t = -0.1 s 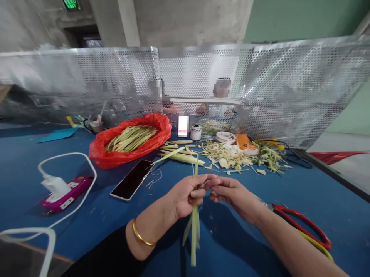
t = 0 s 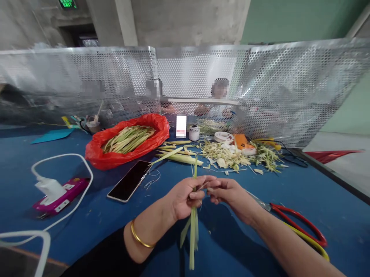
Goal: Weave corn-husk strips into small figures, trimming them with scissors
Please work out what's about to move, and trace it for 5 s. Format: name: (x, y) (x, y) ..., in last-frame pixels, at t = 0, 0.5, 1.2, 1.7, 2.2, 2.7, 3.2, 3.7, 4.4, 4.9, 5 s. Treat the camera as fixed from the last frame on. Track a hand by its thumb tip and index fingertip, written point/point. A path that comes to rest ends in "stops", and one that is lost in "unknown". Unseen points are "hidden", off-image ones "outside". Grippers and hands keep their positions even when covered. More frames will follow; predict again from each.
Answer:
bunch of green corn-husk strips: (194, 212) (191, 210) (196, 208) (203, 213) (198, 192) (197, 192) (208, 182) (192, 171) stops
thin white thread: hidden (216, 170) hidden hidden (218, 184) (215, 185) hidden hidden hidden hidden hidden
left hand: (206, 178)/(213, 179) (206, 176)/(212, 180) (191, 158)/(213, 187) (214, 173)/(221, 192) (196, 163)/(201, 163) (193, 164)/(198, 162) (214, 179)/(223, 185) (191, 165)/(196, 167) (193, 166)/(198, 170) (193, 167)/(200, 167) (195, 169)/(201, 168)
right hand: (206, 191)/(203, 189) (230, 163)/(222, 168) (213, 177)/(209, 174) (215, 176)/(222, 190) (198, 190)/(192, 201) (197, 199)/(192, 208) (208, 186)/(203, 192) (209, 180)/(204, 190) (208, 182)/(209, 195) stops

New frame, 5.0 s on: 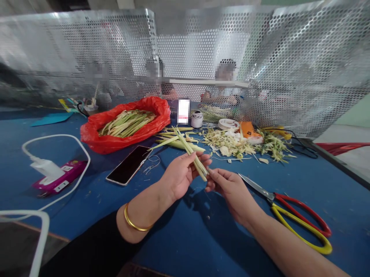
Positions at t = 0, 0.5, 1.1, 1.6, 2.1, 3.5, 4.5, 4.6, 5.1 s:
bunch of green corn-husk strips: (193, 156) (193, 156) (193, 157) (192, 156) (204, 165) (220, 179) (182, 151) (184, 152) (170, 175)
thin white thread: hidden hidden hidden (215, 171) hidden hidden (201, 167) (197, 167) (212, 161)
left hand: (195, 154)/(202, 154) (198, 155)/(202, 155) (195, 156)/(199, 156) (194, 153)/(199, 153) (213, 160)/(210, 173) (253, 158)/(245, 171) (190, 146)/(193, 155) (191, 150)/(193, 159) (196, 151)/(196, 157)
right hand: (206, 169)/(207, 180) (204, 173)/(207, 179) (205, 173)/(204, 186) (197, 177)/(200, 191) (215, 164)/(208, 164) (243, 151)/(246, 167) (213, 172)/(209, 171) (208, 171)/(205, 170) (214, 154)/(217, 161)

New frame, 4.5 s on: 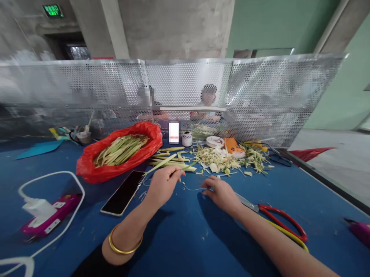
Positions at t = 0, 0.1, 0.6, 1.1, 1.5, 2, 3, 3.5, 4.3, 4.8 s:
bunch of green corn-husk strips: (175, 177) (177, 178) (166, 200) (190, 201) (192, 202) (210, 210) (195, 189) (208, 197) (196, 188) (212, 200)
thin white thread: (194, 189) (191, 189) (203, 182) (210, 187) (213, 184) (218, 205) (205, 188) (216, 190) (205, 189) (218, 190)
left hand: (182, 172)/(185, 180) (183, 175)/(185, 183) (188, 174)/(189, 180) (209, 179)/(207, 185) (210, 180)/(210, 189) (216, 211)/(220, 222) (202, 185)/(206, 189) (214, 197)/(215, 201) (203, 183)/(206, 187) (216, 201)/(215, 203)
right hand: (206, 192)/(202, 191) (202, 191)/(199, 190) (204, 176)/(207, 182) (214, 188)/(214, 190) (217, 181)/(219, 190) (216, 193)/(221, 201) (211, 197)/(207, 206) (218, 181)/(220, 188) (210, 206)/(202, 214) (219, 178)/(220, 185)

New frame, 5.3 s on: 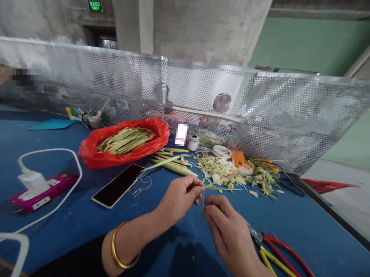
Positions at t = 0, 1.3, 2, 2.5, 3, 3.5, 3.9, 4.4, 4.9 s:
bunch of green corn-husk strips: (194, 192) (188, 200) (209, 224) (188, 219) (188, 223) (192, 233) (197, 235) (191, 260) (188, 253)
thin white thread: (203, 197) (206, 201) (221, 211) (208, 204) hidden hidden hidden (204, 226) (202, 219)
left hand: (203, 187)/(204, 190) (207, 190)/(207, 190) (216, 224)/(218, 227) (211, 195)/(205, 197) (208, 197)/(203, 197) (204, 200)/(204, 202) (208, 248)/(203, 227) (194, 225)/(196, 230) (202, 221)/(199, 224)
right hand: (210, 215)/(202, 220) (214, 212)/(207, 218) (222, 197)/(224, 208) (213, 205)/(209, 215) (211, 203)/(209, 212) (213, 201)/(210, 209) (219, 198)/(216, 206) (206, 209)/(207, 216) (207, 213)/(208, 216)

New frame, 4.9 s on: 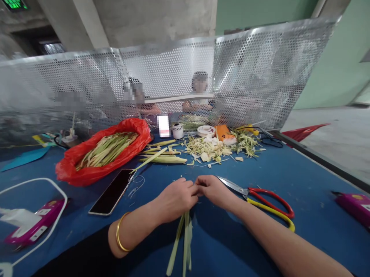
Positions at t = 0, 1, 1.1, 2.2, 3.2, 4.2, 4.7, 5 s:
bunch of green corn-husk strips: (186, 227) (184, 214) (183, 215) (184, 212) (185, 210) (183, 209) (184, 204) (184, 205)
thin white thread: (194, 197) (190, 188) stops
left hand: (194, 198)/(193, 201) (192, 187)/(191, 190) (192, 187)/(192, 192) (193, 183)/(191, 191) (187, 188)/(190, 189) (189, 184)/(188, 187) stops
right hand: (197, 190)/(198, 193) (191, 186)/(194, 194) (189, 185)/(193, 192) (193, 186)/(193, 192) (196, 188)/(189, 186) (193, 186)/(188, 187) (194, 184)/(192, 184) (192, 185)/(192, 188)

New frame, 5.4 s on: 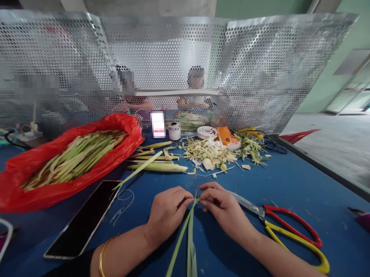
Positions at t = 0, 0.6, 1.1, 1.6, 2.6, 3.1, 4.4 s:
bunch of green corn-husk strips: (188, 231) (184, 234) (184, 239) (184, 235) (184, 237) (187, 239) (184, 239)
thin white thread: (197, 200) (191, 210) (193, 208) (193, 206) (196, 208) (197, 204) (194, 205)
left hand: (192, 198)/(194, 203) (183, 194)/(183, 201) (193, 196)/(189, 203) (190, 200)/(188, 205) (196, 209)/(195, 209) (198, 209)/(194, 208) (188, 202)/(193, 202)
right hand: (204, 200)/(201, 206) (206, 217)/(202, 228) (203, 216)/(202, 225) (203, 215)/(203, 224) (197, 206)/(201, 212) (204, 205)/(194, 201) (202, 205)/(193, 197)

